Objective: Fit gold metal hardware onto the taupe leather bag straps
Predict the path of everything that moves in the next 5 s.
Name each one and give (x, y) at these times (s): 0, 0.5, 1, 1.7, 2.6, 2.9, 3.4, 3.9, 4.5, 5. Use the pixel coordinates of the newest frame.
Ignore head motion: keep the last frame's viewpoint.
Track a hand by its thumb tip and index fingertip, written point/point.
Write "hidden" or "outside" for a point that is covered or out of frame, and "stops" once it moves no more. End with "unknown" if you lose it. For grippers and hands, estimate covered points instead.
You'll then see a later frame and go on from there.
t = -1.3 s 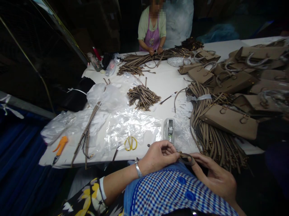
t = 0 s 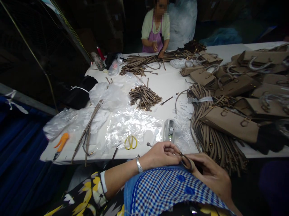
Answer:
taupe leather strap with gold buckle and clasp: (186, 161) (187, 162) (186, 161) (179, 151) (170, 157) (167, 150) (172, 141) (166, 145) (166, 136) (162, 137)
left hand: (182, 162)/(180, 155) (183, 159)/(179, 153) (184, 158)/(179, 153) (181, 149)/(176, 150) (150, 151)/(148, 151) (147, 137)/(146, 134) (157, 137)/(165, 149) (141, 129)/(143, 140) (164, 126)/(169, 124) (152, 114)/(157, 113)
right hand: (187, 162)/(185, 158) (191, 164)/(186, 156) (193, 166)/(186, 155) (184, 154)/(180, 149) (189, 170)/(185, 164) (181, 159)/(180, 149) (181, 142)/(177, 136) (178, 150)/(175, 144) (168, 142)/(161, 147) (166, 144)/(160, 148)

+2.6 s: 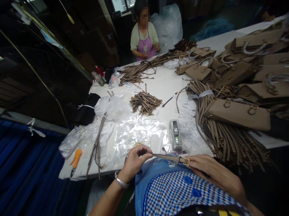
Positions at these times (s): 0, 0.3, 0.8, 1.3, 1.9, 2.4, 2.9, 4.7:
taupe leather strap with gold buckle and clasp: (174, 158) (172, 152) (178, 142) (177, 146) (174, 136) (167, 138) (168, 137) (179, 149)
left hand: (154, 155)/(152, 155) (148, 142)/(147, 139) (158, 141)/(169, 152) (144, 135)/(147, 145) (162, 129)/(168, 126) (148, 120)/(154, 118) (153, 122)/(155, 117) (188, 141)/(191, 138)
right hand: (195, 169)/(187, 164) (186, 159)/(183, 149) (182, 142)/(178, 136) (181, 151)/(178, 145) (170, 144)/(165, 150) (168, 146)/(164, 151) (170, 144)/(166, 153) (180, 145)/(182, 158)

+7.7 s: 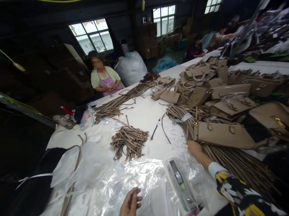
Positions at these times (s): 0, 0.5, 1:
right hand: (186, 145)/(188, 143) (184, 144)/(183, 145) unknown

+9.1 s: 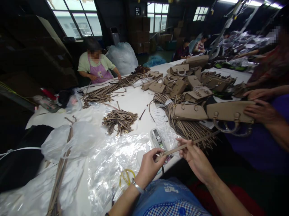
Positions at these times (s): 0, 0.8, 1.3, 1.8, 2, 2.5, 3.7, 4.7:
long taupe leather strap: (185, 146) (183, 149) (181, 149) (184, 150) (183, 150) (189, 148) (180, 150) (192, 163)
short taupe strap with gold buckle: (160, 157) (163, 157) (163, 157) (165, 158) (163, 161) (161, 160) (162, 166) (165, 168)
left hand: (166, 156)/(165, 152) (168, 154)/(166, 150) (167, 155)/(164, 150) (168, 156)/(165, 152) (168, 158)/(165, 155) (168, 158)/(165, 154) (168, 159)/(172, 154) (170, 169)/(169, 165)
right hand: (188, 140)/(178, 139) (177, 149)/(173, 152) (177, 149)/(170, 149) (178, 151)/(172, 151) (186, 147)/(181, 148) (189, 148)/(184, 148) (175, 154)/(170, 155) (180, 167)/(176, 171)

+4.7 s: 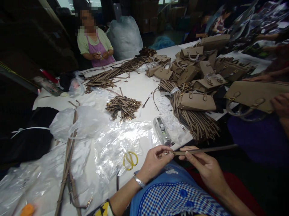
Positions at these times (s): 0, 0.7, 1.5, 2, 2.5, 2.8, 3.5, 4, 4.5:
long taupe leather strap: (199, 151) (198, 167) (197, 161) (193, 162) (182, 165) (182, 168) (182, 162) (183, 172) (172, 163)
short taupe strap with gold buckle: (169, 154) (170, 157) (172, 163) (172, 164) (173, 167) (173, 169) (174, 166) (178, 174) (185, 168)
left hand: (174, 155)/(173, 151) (174, 158)/(172, 154) (176, 163)/(176, 157) (176, 163)/(177, 159) (175, 166)/(177, 162) (176, 168)/(178, 164) (178, 169)/(174, 162) (169, 175)/(164, 174) (159, 159)/(155, 163)
right hand: (185, 154)/(181, 157) (182, 162)/(177, 155) (182, 162)/(177, 159) (203, 163)/(199, 164) (184, 163)/(189, 173) (183, 165)/(190, 175) (179, 170)/(173, 153) (184, 178)/(179, 167) (187, 169)/(178, 158)

